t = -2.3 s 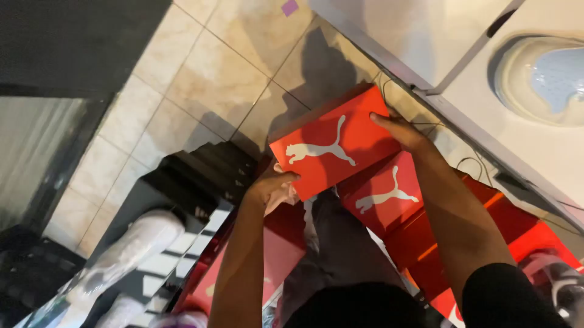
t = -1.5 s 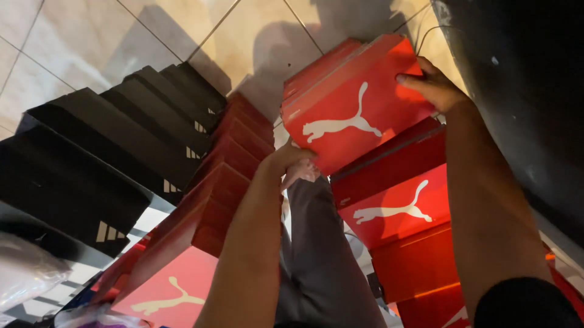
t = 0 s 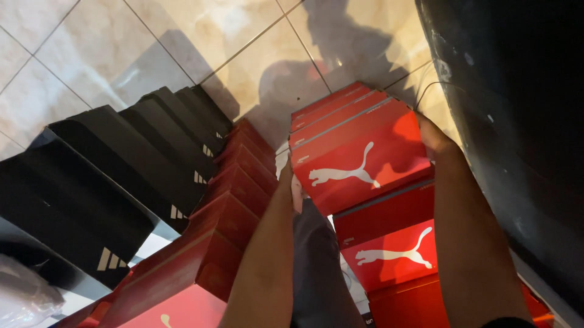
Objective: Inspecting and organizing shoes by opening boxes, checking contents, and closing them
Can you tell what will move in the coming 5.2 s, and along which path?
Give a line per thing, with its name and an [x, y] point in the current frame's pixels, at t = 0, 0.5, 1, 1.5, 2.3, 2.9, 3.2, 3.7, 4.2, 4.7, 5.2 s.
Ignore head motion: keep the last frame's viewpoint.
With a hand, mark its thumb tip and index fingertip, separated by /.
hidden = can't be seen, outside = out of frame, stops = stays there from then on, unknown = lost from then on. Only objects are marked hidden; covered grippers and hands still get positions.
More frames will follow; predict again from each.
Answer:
red Puma shoebox with white logo: [361, 159] [394, 58] stops
red Puma shoebox with white logo: hidden hidden hidden hidden [179, 283] [196, 257] [190, 273] [212, 265] [191, 324] outside outside
pink cloth: [296, 191] [295, 168] [310, 191] outside [211, 288] [213, 267] [211, 264] [230, 259] outside outside outside
left hand: [290, 153]/[309, 165] [286, 140]/[283, 143] [305, 171]/[327, 180] outside [200, 287]/[199, 282] [198, 260]/[188, 263] [204, 268]/[185, 272] [222, 257]/[215, 261] [208, 305]/[202, 303] outside outside
right hand: [413, 99]/[403, 106] [444, 82]/[436, 86] [317, 253]/[329, 168] outside [207, 291]/[209, 283] [211, 271]/[209, 261] [210, 268]/[207, 259] [226, 263]/[229, 254] outside/[201, 321] outside outside

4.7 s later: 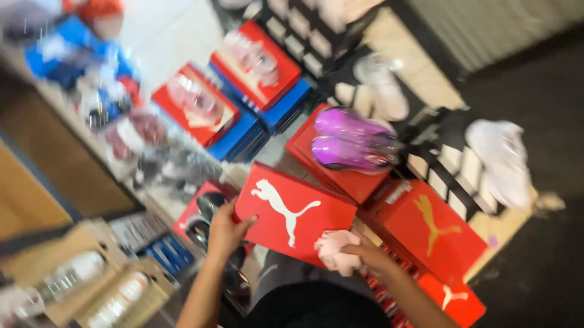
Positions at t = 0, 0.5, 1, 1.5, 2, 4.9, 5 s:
red Puma shoebox with white logo: [294, 215] [479, 292] [500, 289] [540, 308] [499, 286] [497, 280] [495, 276]
pink cloth: [338, 251] outside outside outside [487, 286] [497, 295] [530, 327]
left hand: [254, 221]/[238, 199] [433, 260]/[421, 231] [461, 267]/[443, 238] [506, 249]/[492, 226] [480, 237]/[476, 217] [485, 236]/[479, 212] [481, 236]/[479, 212]
right hand: [345, 252]/[332, 230] outside outside/[536, 316] outside/[574, 324] [460, 272]/[464, 260] [467, 286]/[482, 273] [496, 308]/[516, 300]

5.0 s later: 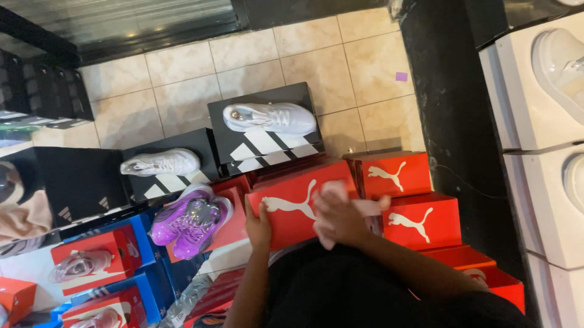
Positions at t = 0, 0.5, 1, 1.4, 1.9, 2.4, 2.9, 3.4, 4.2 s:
red Puma shoebox with white logo: [303, 202] [308, 204] [305, 199] [302, 202] [307, 197] [307, 209] [324, 205] [322, 206] [321, 179]
pink cloth: [342, 205] [342, 173] [342, 211] [335, 211] [277, 250] [272, 235] [262, 198] [263, 213] [276, 145]
left hand: [264, 203]/[246, 193] [263, 200]/[248, 193] [262, 198]/[247, 190] [261, 201]/[245, 193] [264, 198]/[248, 190] [281, 241]/[284, 235] [264, 198]/[260, 187] [263, 214]/[259, 203] [296, 149]/[278, 134]
right hand: [317, 227]/[315, 209] [337, 169]/[342, 163] [351, 203]/[353, 207] [338, 206]/[341, 206] [273, 240]/[269, 243] [300, 236]/[291, 239] [332, 203]/[341, 169] [327, 204]/[337, 169] [354, 144]/[357, 122]

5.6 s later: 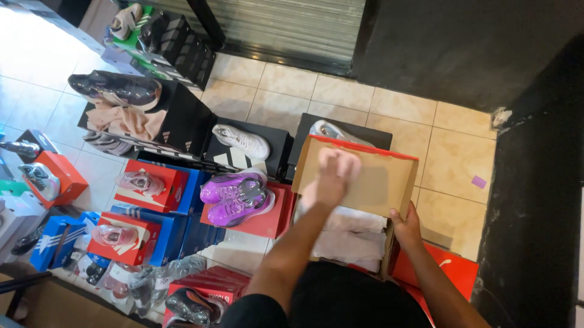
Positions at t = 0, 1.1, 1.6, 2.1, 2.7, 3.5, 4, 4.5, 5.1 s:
red Puma shoebox with white logo: [349, 217] [342, 216] [339, 217] [342, 232] [330, 229] [343, 224] [344, 224] [348, 222] [339, 219]
pink cloth: [336, 167] [317, 167] [371, 197] [225, 250] [316, 230] [370, 197] [344, 191] [355, 189] [321, 224]
left hand: [349, 177]/[354, 163] [330, 182]/[335, 167] [377, 209]/[388, 203] [216, 233]/[219, 243] [312, 234]/[313, 216] [303, 210]/[298, 194] [309, 209]/[297, 194] [308, 209]/[297, 194] [332, 234]/[330, 208]
right hand: [393, 208]/[398, 196] [387, 214]/[396, 201] [387, 215]/[393, 203] [428, 242]/[395, 221] [300, 249]/[320, 227] [365, 215]/[364, 199] [331, 185]/[326, 186] [344, 218]/[341, 201] [349, 234]/[347, 214]

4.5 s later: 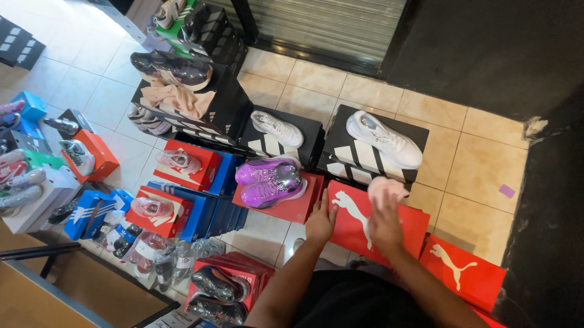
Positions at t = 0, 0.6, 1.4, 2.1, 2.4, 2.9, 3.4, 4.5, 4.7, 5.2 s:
red Puma shoebox with white logo: [376, 223] [367, 220] [370, 215] [368, 222] [367, 224] [368, 226] [370, 226] [359, 223] [359, 224] [351, 234]
pink cloth: [386, 191] [350, 223] [316, 233] [387, 223] [375, 207] [407, 252] [410, 289] [415, 311] [407, 300] [384, 310]
left hand: [336, 207]/[325, 192] [361, 235]/[360, 208] [306, 214]/[311, 213] [343, 205]/[344, 189] [342, 207]/[344, 190] [341, 209]/[342, 190] [343, 208]/[338, 187] [321, 193]/[316, 187] [324, 211]/[313, 185] [318, 226]/[318, 217]
right hand: [373, 219]/[371, 202] [377, 235]/[377, 215] [369, 235]/[380, 212] [364, 234]/[358, 217] [363, 216]/[363, 197] [422, 226]/[421, 219] [425, 264]/[419, 260] [420, 279]/[416, 279] [412, 270]/[415, 270] [387, 281]/[389, 280]

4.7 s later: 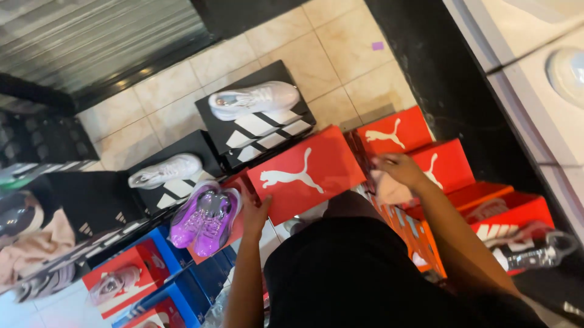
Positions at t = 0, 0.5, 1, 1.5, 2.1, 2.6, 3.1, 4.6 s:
red Puma shoebox with white logo: [306, 175] [308, 188] [414, 127] [423, 130] [421, 140] [423, 138] [430, 144] [430, 144]
pink cloth: [390, 189] [384, 211] [470, 169] [473, 159] [476, 154] [480, 149] [438, 155] [313, 173]
left hand: [272, 193]/[247, 183] [279, 210]/[274, 202] [398, 126]/[369, 115] [402, 112]/[387, 126] [405, 131]/[382, 140] [400, 134]/[385, 138] [392, 159]/[390, 159] [289, 206]/[280, 209]
right hand: [373, 166]/[376, 163] [366, 191]/[368, 188] [450, 148]/[451, 145] [457, 142]/[459, 140] [459, 141]/[462, 142] [465, 139]/[466, 132] [418, 134]/[416, 135] [309, 186]/[300, 168]

